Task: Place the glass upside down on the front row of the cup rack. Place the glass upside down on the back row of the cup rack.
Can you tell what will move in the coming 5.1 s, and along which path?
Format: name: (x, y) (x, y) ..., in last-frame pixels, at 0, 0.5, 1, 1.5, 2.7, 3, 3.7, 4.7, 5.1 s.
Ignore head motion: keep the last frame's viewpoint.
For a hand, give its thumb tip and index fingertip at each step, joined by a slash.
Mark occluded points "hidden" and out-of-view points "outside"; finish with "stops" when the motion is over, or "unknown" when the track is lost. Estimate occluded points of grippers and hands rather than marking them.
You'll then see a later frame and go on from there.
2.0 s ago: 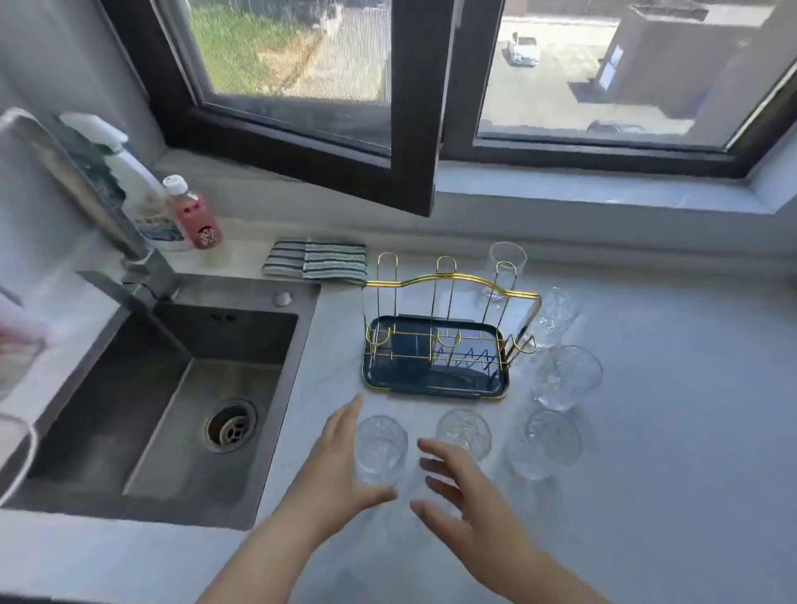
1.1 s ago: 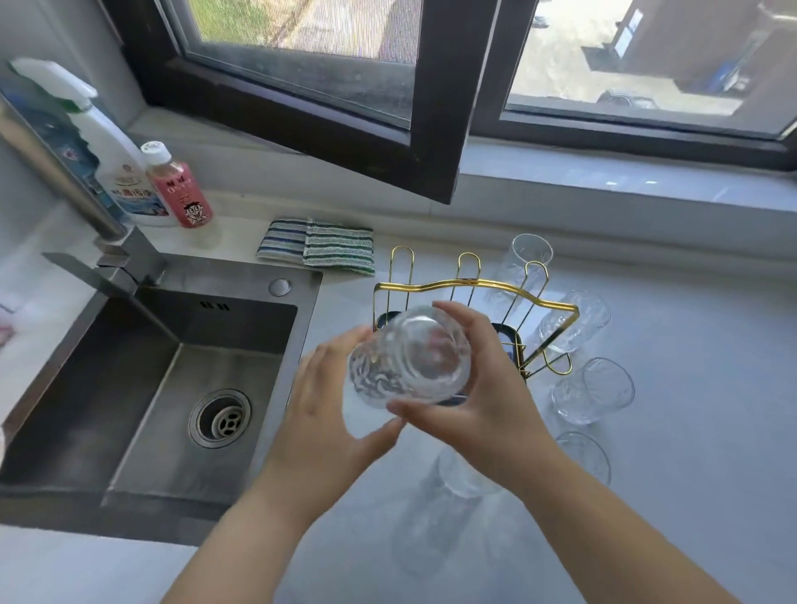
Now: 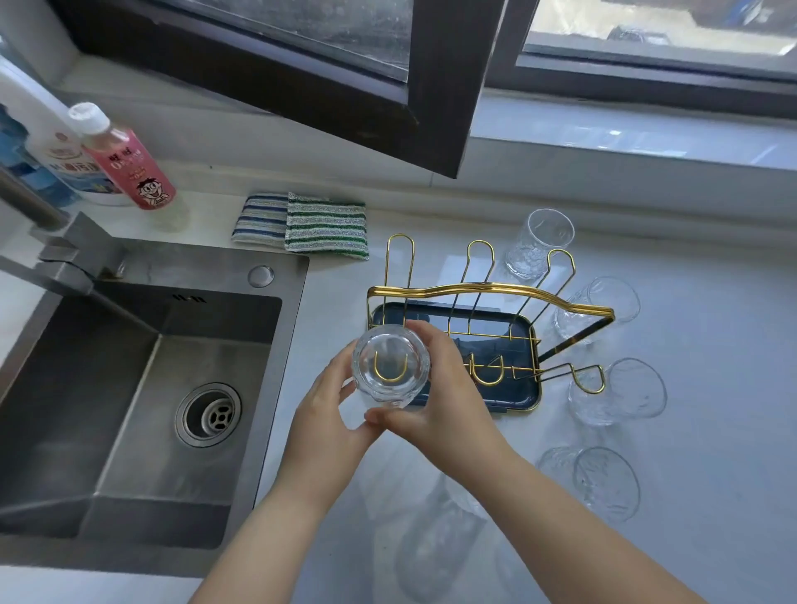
clear patterned glass: (462, 494) (462, 494) (487, 491) (554, 449) (488, 375) (479, 370) stops
clear patterned glass: (594, 481) (594, 481) (594, 481) (594, 481) (594, 481) (594, 481) (603, 484) (682, 462) (744, 435)
left hand: (389, 412)/(370, 342) (461, 521)/(424, 421) (510, 532)/(492, 452) (528, 512)/(511, 418) (493, 421)/(486, 349) (502, 481)/(455, 410) (620, 518)/(610, 435) (672, 544)/(643, 395) outside/(730, 361)
right hand: (365, 418)/(401, 324) (478, 524)/(504, 444) (520, 517)/(538, 466) (571, 509)/(593, 399) (467, 419)/(501, 322) (570, 466)/(602, 388) (597, 526)/(610, 457) (666, 533)/(718, 431) (732, 508)/(763, 388)

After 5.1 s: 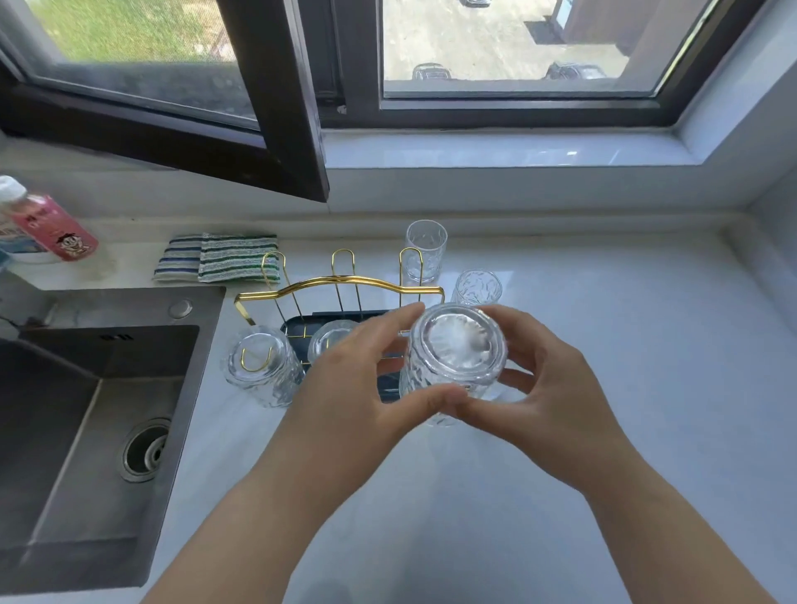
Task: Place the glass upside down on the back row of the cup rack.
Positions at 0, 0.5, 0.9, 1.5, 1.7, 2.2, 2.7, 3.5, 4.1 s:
clear patterned glass: (453, 352) (435, 328) (427, 341) (425, 346) stops
clear patterned glass: (495, 360) (495, 360) (495, 360) (495, 360) (495, 360) (495, 360) (504, 363) (519, 274) (416, 236)
left hand: (475, 396)/(440, 300) (446, 364)/(419, 287) (429, 366)/(405, 298) (438, 362)/(396, 291) (467, 407)/(444, 327) (517, 402)/(455, 356) (540, 389)/(492, 335) (513, 347)/(476, 248) (415, 268)/(410, 210)
right hand: (435, 404)/(456, 315) (422, 373)/(438, 298) (416, 379)/(429, 314) (413, 385)/(428, 311) (438, 396)/(453, 316) (489, 409)/(516, 345) (494, 397)/(511, 344) (542, 324)/(526, 234) (410, 272)/(410, 212)

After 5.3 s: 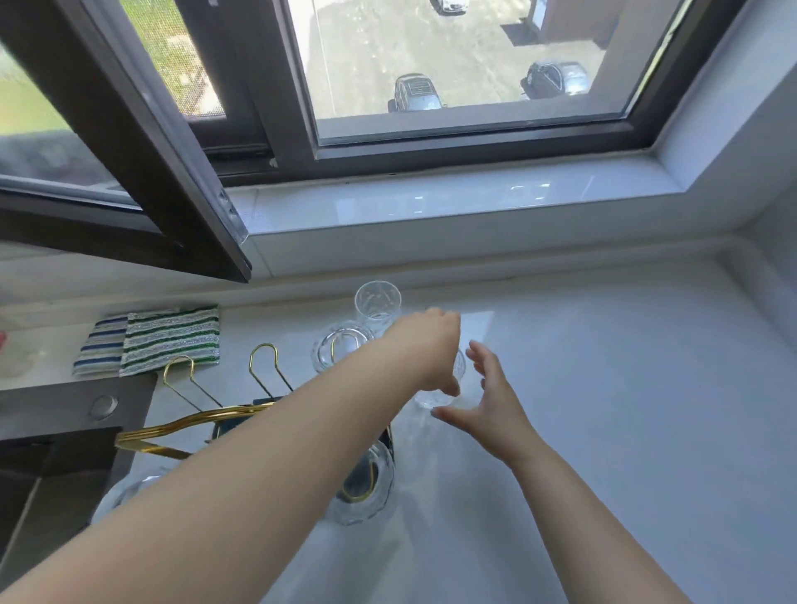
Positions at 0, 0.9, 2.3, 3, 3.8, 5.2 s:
clear patterned glass: (441, 380) (478, 340) (259, 361) (262, 380) stops
clear patterned glass: (377, 305) (377, 305) (377, 305) (380, 308) (391, 268) (174, 367)
left hand: (455, 387)/(448, 331) (465, 387)/(459, 293) (264, 394)/(256, 340) (387, 313)/(364, 269) (390, 271)/(376, 240) (189, 411)/(167, 355)
right hand: (430, 411)/(466, 342) (520, 342)/(477, 311) (272, 400)/(250, 328) (396, 339)/(418, 290) (380, 294)/(412, 245) (162, 422)/(160, 334)

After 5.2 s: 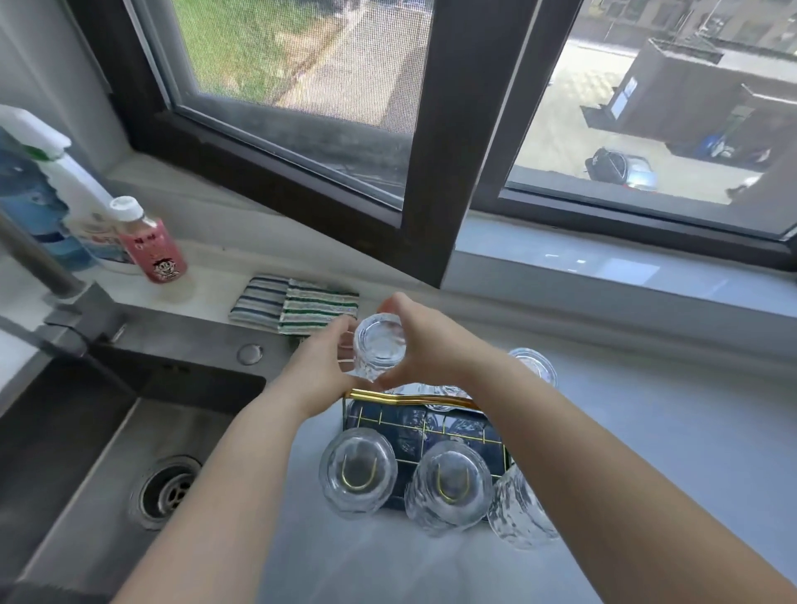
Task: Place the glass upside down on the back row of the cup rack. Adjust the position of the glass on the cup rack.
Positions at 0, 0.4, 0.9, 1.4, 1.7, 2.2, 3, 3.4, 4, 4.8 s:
clear patterned glass: (359, 471) (359, 471) (359, 471) (359, 463) (362, 455) (356, 462) (359, 480) stops
clear patterned glass: (521, 511) (521, 511) (521, 511) (521, 511) (521, 511) (521, 511) (521, 511) (543, 503) stops
clear patterned glass: (379, 345) (376, 356) (387, 372) stops
left hand: (379, 388)/(372, 332) (373, 390)/(369, 348) (351, 390)/(352, 337) (375, 557)/(358, 433) (367, 519)/(354, 440) (372, 536)/(346, 418) (446, 518)/(443, 429) (502, 553)/(492, 436) (554, 538)/(547, 445) (529, 409)/(519, 346)
right hand: (370, 391)/(376, 312) (379, 393)/(376, 322) (381, 371)/(384, 298) (363, 535)/(377, 444) (344, 513)/(370, 415) (371, 524)/(396, 418) (447, 521)/(480, 427) (527, 545)/(551, 445) (526, 545)/(565, 452) (527, 413)/(535, 348)

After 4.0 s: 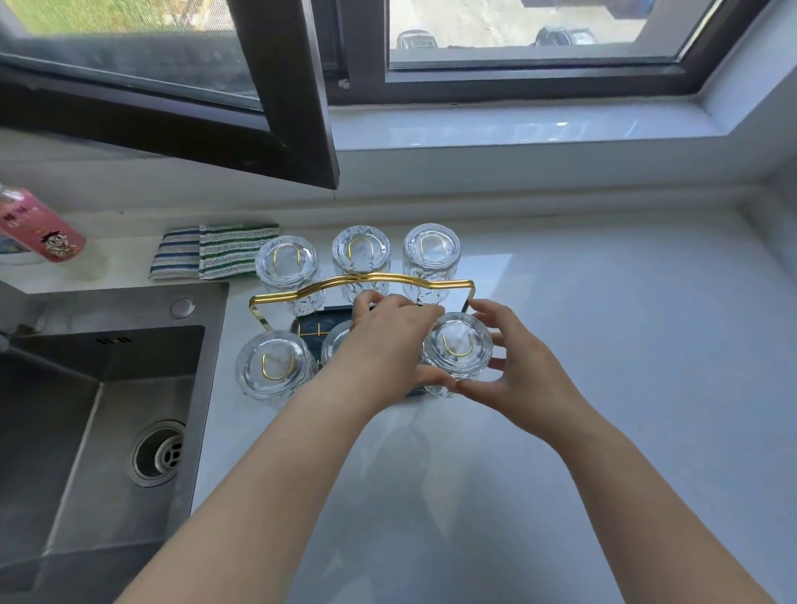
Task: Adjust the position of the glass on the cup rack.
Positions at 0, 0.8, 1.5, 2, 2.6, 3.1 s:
clear patterned glass: (431, 259) (432, 252) (428, 252) (427, 280) stops
left hand: (461, 371)/(450, 300) (435, 276)/(422, 223) (431, 271)/(421, 216) (369, 274)/(360, 222) (364, 274)/(352, 217) (299, 294)/(284, 226)
right hand: (440, 384)/(465, 300) (435, 281)/(437, 221) (427, 280)/(432, 222) (373, 279)/(360, 218) (361, 279)/(354, 214) (322, 272)/(306, 210)

